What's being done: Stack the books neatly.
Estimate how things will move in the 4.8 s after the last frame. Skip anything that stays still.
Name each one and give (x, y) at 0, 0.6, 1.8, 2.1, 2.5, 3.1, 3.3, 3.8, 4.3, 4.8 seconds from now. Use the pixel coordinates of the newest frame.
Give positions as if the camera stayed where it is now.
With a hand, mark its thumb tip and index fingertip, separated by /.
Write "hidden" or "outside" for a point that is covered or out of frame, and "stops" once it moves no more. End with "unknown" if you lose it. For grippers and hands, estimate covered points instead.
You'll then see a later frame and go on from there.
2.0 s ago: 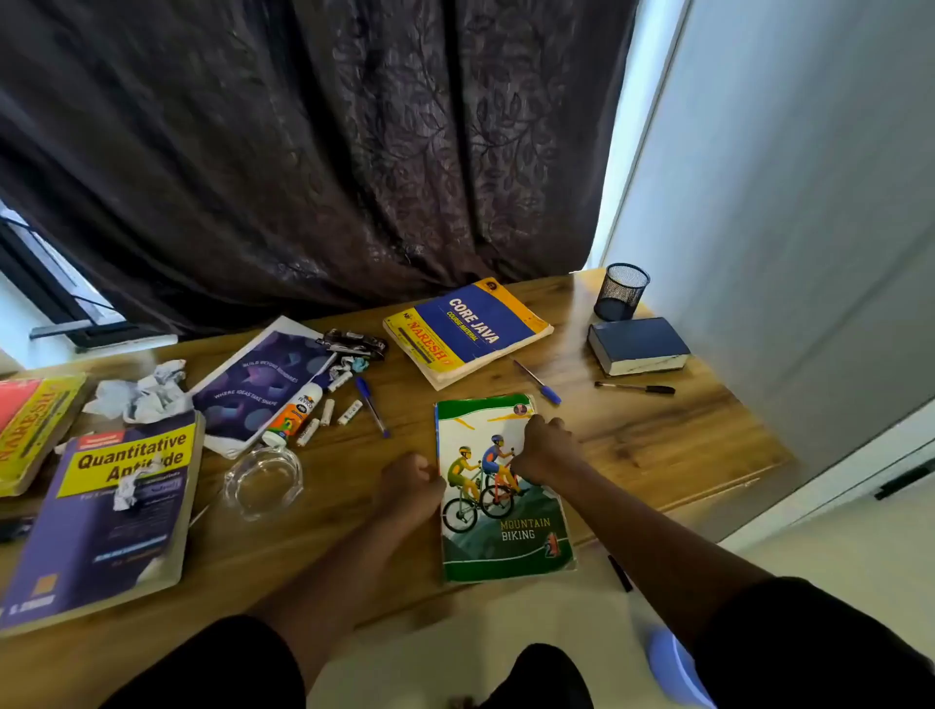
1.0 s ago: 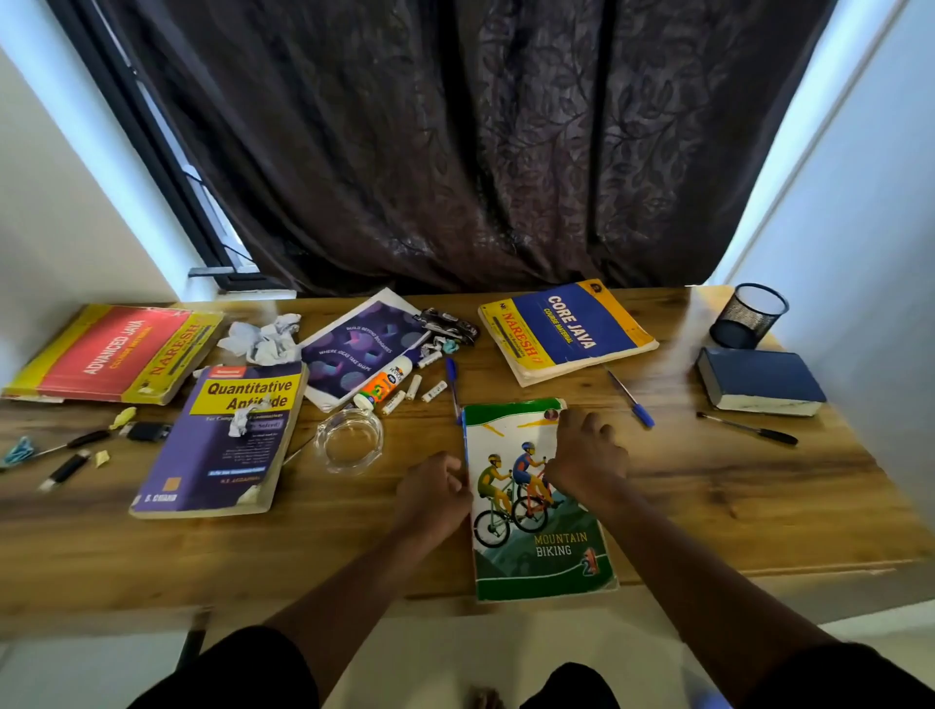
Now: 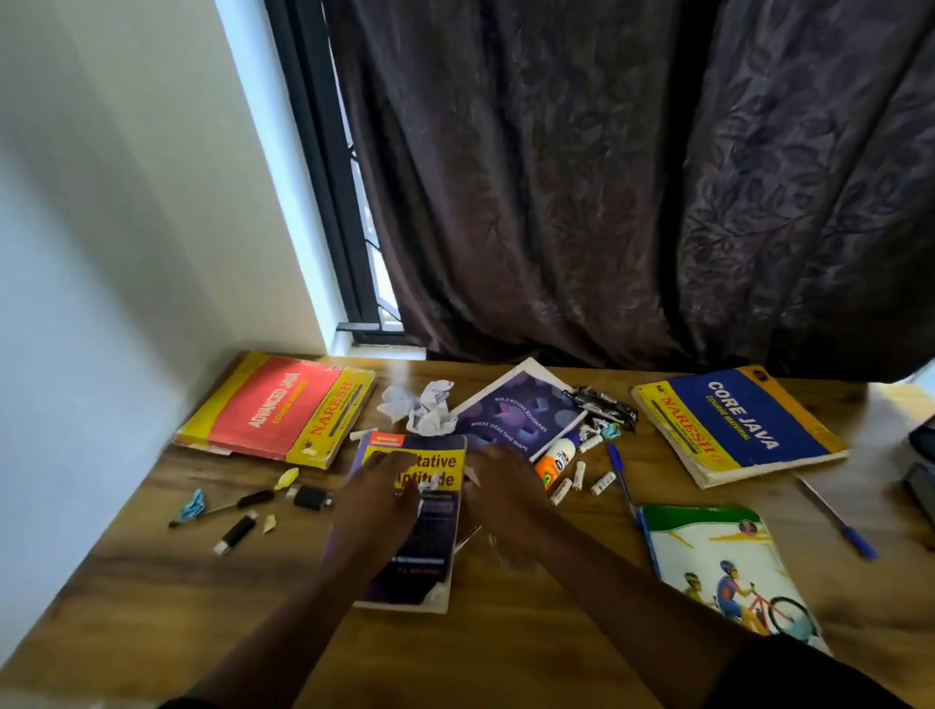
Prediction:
green Mountain Biking notebook: (726, 577) (726, 577) (726, 577) (726, 577) (726, 577) (726, 577) (726, 577) outside outside hidden
purple and white Classmate notebook: (519, 414) (526, 409) (543, 358) (598, 320) (688, 410) (726, 623) (717, 620) (698, 622) (638, 594) (646, 590)
left hand: (413, 484)/(419, 460) (497, 418)/(497, 397) (514, 322)/(513, 323) (553, 282)/(556, 283) (649, 377)/(651, 380) (689, 572)/(686, 563) (689, 575)/(675, 561) (669, 590)/(670, 601) (611, 576)/(608, 568) (624, 534)/(615, 531)
right hand: (468, 483)/(469, 467) (497, 473)/(505, 462) (541, 422)/(543, 412) (603, 377)/(634, 370) (744, 424)/(745, 417) (795, 598)/(793, 563) (787, 596)/(791, 564) (775, 601)/(775, 574) (712, 572)/(722, 552) (715, 564)/(718, 536)

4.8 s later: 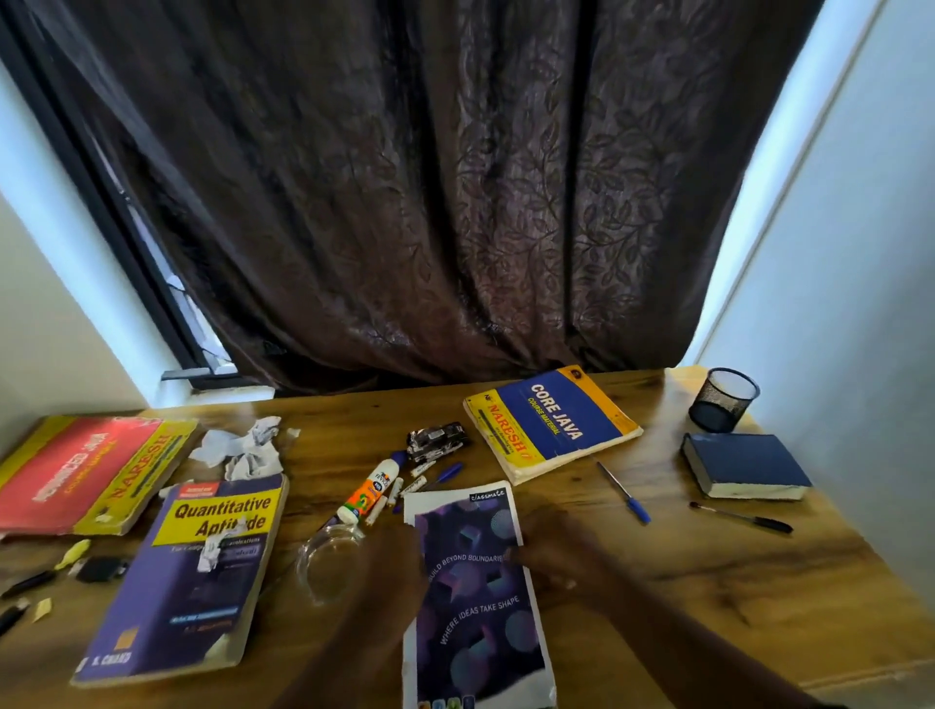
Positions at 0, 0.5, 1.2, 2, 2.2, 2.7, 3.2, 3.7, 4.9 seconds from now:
purple and white Classmate notebook: (473, 592) (454, 571) stops
blue and yellow Core Java book: (552, 421) (552, 421) (556, 422) (562, 426) (566, 421) (573, 475) (614, 552) (608, 569) (607, 579)
left hand: (425, 542)/(418, 541) (468, 459)/(462, 453) (526, 410)/(504, 387) (539, 385)/(531, 376) (549, 383)/(534, 378) (573, 485)/(533, 455) (586, 552)/(576, 557) (628, 615)/(582, 586) (413, 507)/(402, 498)
right hand: (505, 554)/(514, 527) (532, 506)/(544, 488) (585, 462)/(586, 442) (600, 442)/(599, 452) (604, 423)/(600, 433) (629, 465)/(632, 455) (663, 527)/(674, 514) (660, 551)/(679, 536) (464, 502)/(449, 474)

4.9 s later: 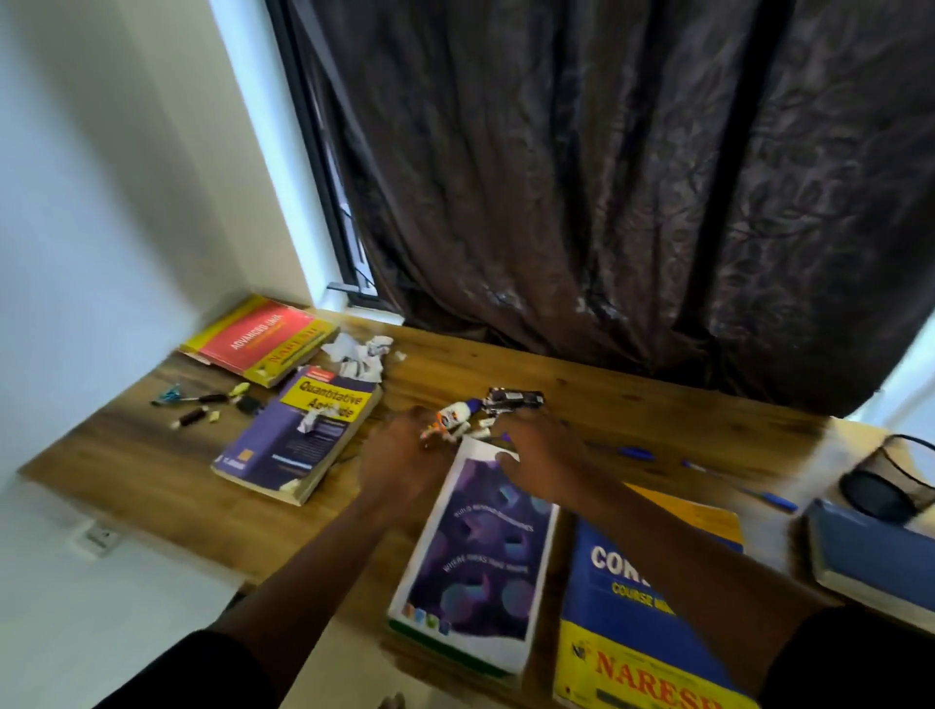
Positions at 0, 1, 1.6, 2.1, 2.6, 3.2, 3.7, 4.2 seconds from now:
red and yellow Advanced Java book: (259, 339) (246, 315) (240, 300) (296, 271) (472, 378) (673, 568) (669, 598) (659, 603)
left hand: (444, 439)/(440, 429) (268, 340)/(272, 349) (263, 315)/(260, 317) (246, 319)/(265, 307) (402, 426)/(425, 392) (589, 541)/(589, 535) (587, 566)/(589, 555) (551, 551)/(570, 544)
right hand: (495, 455)/(493, 427) (290, 400)/(298, 383) (287, 403)/(294, 380) (324, 316)/(321, 332) (507, 364)/(499, 365) (716, 577)/(722, 533) (710, 587)/(717, 562) (685, 585)/(712, 529)

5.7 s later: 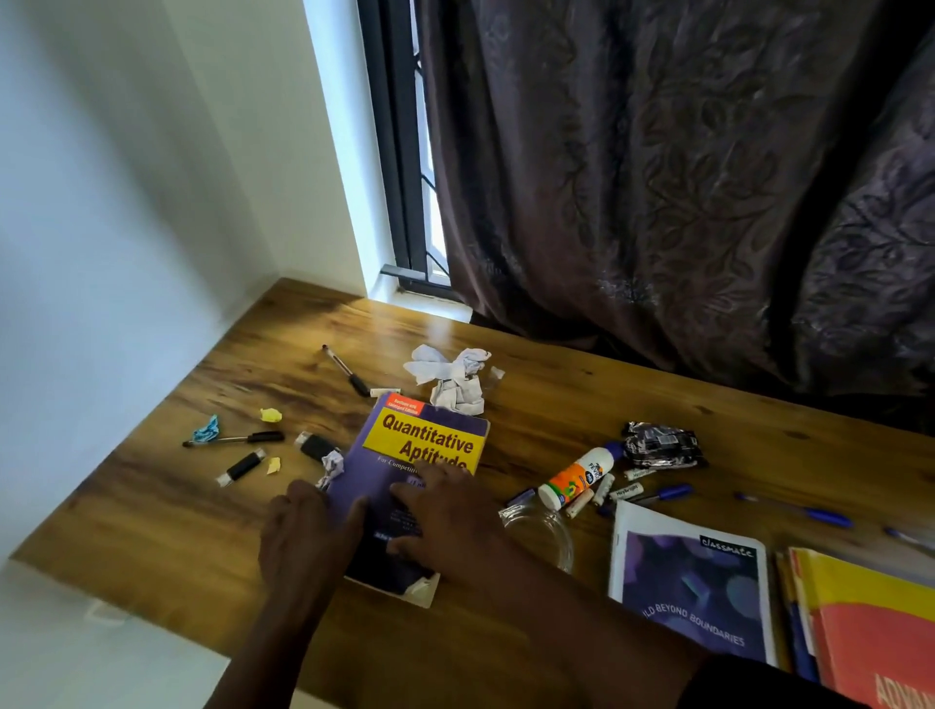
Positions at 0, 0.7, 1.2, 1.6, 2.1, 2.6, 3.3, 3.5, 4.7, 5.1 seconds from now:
purple Quantitative Aptitude book: (402, 494) (407, 461) (564, 431) (829, 589) outside outside outside stops
left hand: (367, 500)/(321, 502) (378, 451)/(362, 440) (545, 467)/(507, 431) (788, 628)/(762, 592) outside outside outside outside outside outside
right hand: (391, 542)/(400, 485) (421, 474)/(436, 427) (612, 437)/(615, 427) (912, 610)/(893, 589) outside outside outside outside outside outside

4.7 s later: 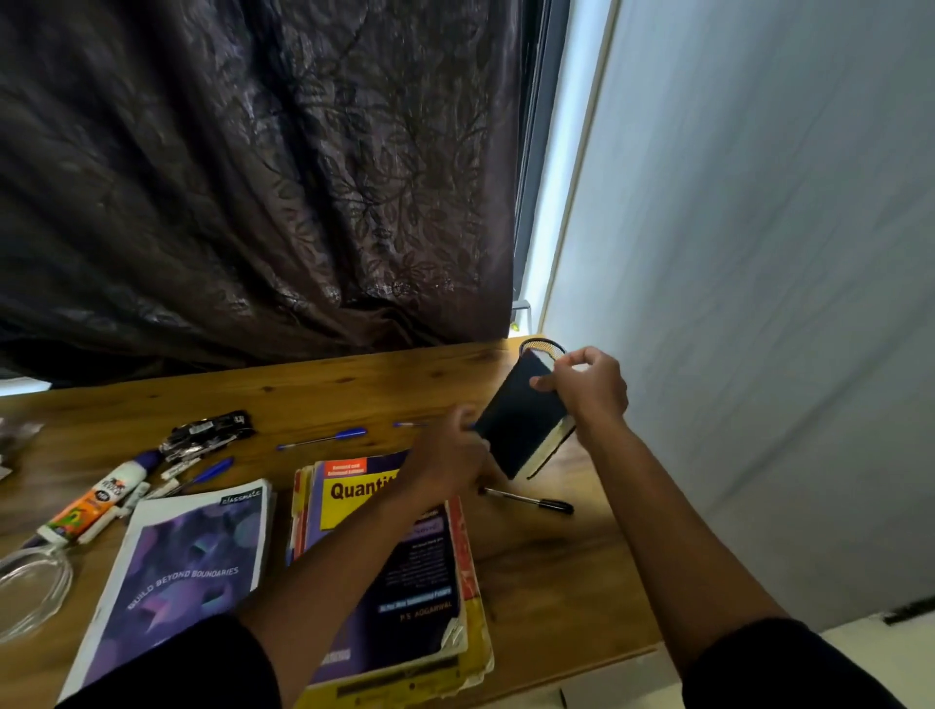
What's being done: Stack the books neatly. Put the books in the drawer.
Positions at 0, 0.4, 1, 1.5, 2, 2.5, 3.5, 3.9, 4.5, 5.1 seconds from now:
small thick dark blue book: (526, 414) (443, 418) (361, 526) (369, 539) stops
left hand: (487, 439)/(478, 404) (407, 423)/(407, 398) (328, 528)/(323, 550) (339, 536)/(322, 562) (329, 536)/(324, 549) outside outside outside outside outside
right hand: (540, 375)/(559, 366) (431, 375)/(442, 348) (345, 475)/(348, 456) (349, 485)/(353, 468) (349, 485)/(360, 453) (185, 694)/(209, 690) outside outside outside outside

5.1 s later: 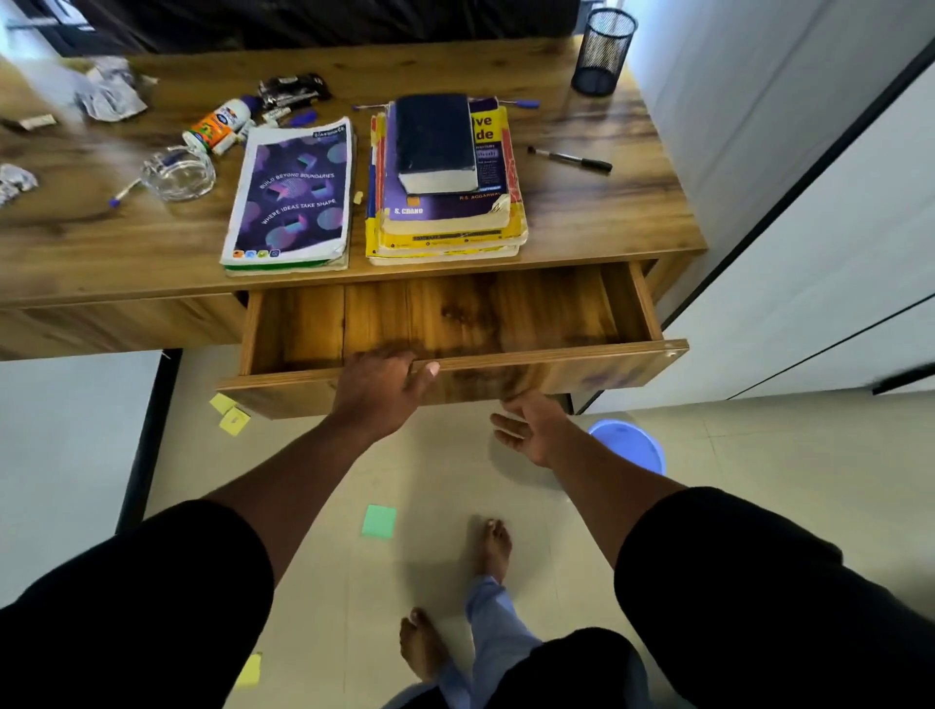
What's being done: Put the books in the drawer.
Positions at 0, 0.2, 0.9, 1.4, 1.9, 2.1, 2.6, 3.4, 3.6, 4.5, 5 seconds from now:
red and yellow Advanced Java book: (447, 241) (447, 241) (447, 241) (447, 241) (447, 241) (447, 241) (447, 241) (449, 243) (451, 246) (470, 295) (467, 347)
purple Quantitative Aptitude book: (444, 197) (444, 197) (444, 197) (444, 197) (444, 197) (444, 197) (444, 197) (443, 204) (446, 208) (465, 254) (467, 305)
small thick dark blue book: (434, 140) (434, 140) (434, 140) (434, 140) (434, 140) (434, 140) (434, 140) (436, 141) (435, 145) (459, 187) (463, 233)
wooden desk drawer: (446, 336) (442, 350) (448, 396) (450, 406) (459, 417) (456, 419) (457, 422) (468, 430) stops
left hand: (433, 361)/(413, 367) (429, 377)/(416, 377) (428, 458)/(418, 469) (429, 496)/(410, 499) (423, 523)/(422, 526) (423, 533)/(418, 540) (432, 519)/(418, 547) (403, 159)/(389, 189) (410, 153)/(398, 188) (457, 198)/(430, 222) (455, 259)/(436, 273)
right hand: (503, 409)/(502, 396) (473, 412)/(464, 416) (478, 462)/(498, 460) (481, 497)/(498, 482) (482, 541)/(499, 512) (486, 544)/(508, 524) unknown

